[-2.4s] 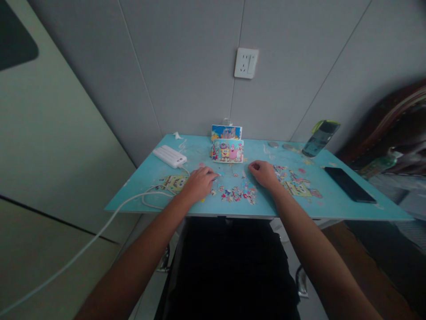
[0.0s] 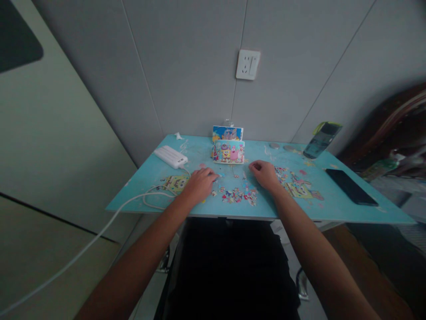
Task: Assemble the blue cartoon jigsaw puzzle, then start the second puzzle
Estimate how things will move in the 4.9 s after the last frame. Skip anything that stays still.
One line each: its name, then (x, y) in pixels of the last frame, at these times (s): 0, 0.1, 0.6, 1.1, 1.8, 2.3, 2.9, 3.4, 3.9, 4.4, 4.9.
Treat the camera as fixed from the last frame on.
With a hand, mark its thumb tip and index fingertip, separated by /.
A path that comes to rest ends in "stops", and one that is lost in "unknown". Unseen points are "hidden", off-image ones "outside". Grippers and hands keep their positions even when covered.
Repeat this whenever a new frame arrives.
right hand: (252, 167)/(251, 168) (253, 166)/(252, 167) (261, 164)/(259, 165) (259, 167)/(257, 166) (236, 182)/(234, 179) (237, 195)/(235, 193) (252, 184)/(247, 183) (266, 193)/(259, 190) (257, 204)/(250, 202) (259, 197)/(249, 199) (254, 188)/(249, 192)

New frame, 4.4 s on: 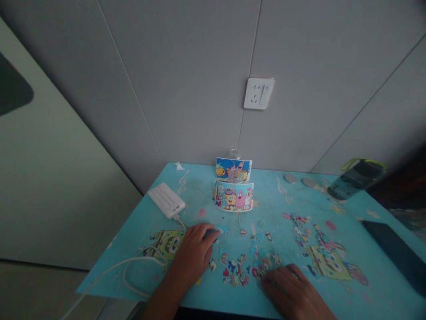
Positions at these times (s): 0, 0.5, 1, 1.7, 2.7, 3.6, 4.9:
right hand: (276, 291)/(261, 287) (268, 272)/(260, 272) (262, 267)/(250, 262) (249, 239)/(241, 239) (229, 260)/(222, 254) (242, 242)/(239, 243) (272, 220)/(268, 218)

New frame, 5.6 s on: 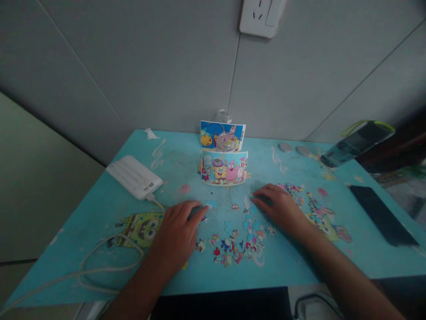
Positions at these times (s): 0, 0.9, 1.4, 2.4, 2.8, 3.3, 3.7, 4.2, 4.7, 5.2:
small multicolored puzzle piece: (235, 207) (235, 207) (237, 194) hidden hidden hidden hidden hidden hidden hidden
light blue puzzle piece: (250, 212) (250, 212) (250, 212) (250, 212) (250, 212) (250, 210) (251, 209) (249, 198) (254, 196) hidden
right hand: (256, 200)/(254, 197) (234, 205)/(227, 199) (239, 199)/(235, 195) (257, 214)/(252, 207) (257, 213)/(255, 212) (256, 213)/(253, 208) (255, 212)/(254, 210) (256, 200)/(248, 196) (261, 199)/(255, 194) (260, 201)/(254, 200)

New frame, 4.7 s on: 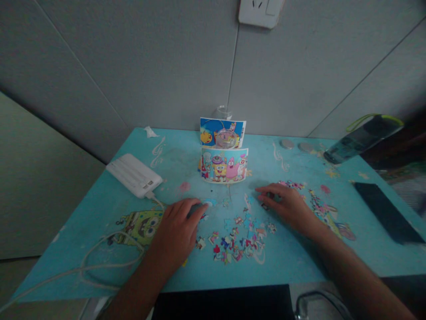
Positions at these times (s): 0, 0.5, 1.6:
right hand: (261, 197)/(256, 192) (261, 199)/(255, 197) (256, 202)/(249, 198)

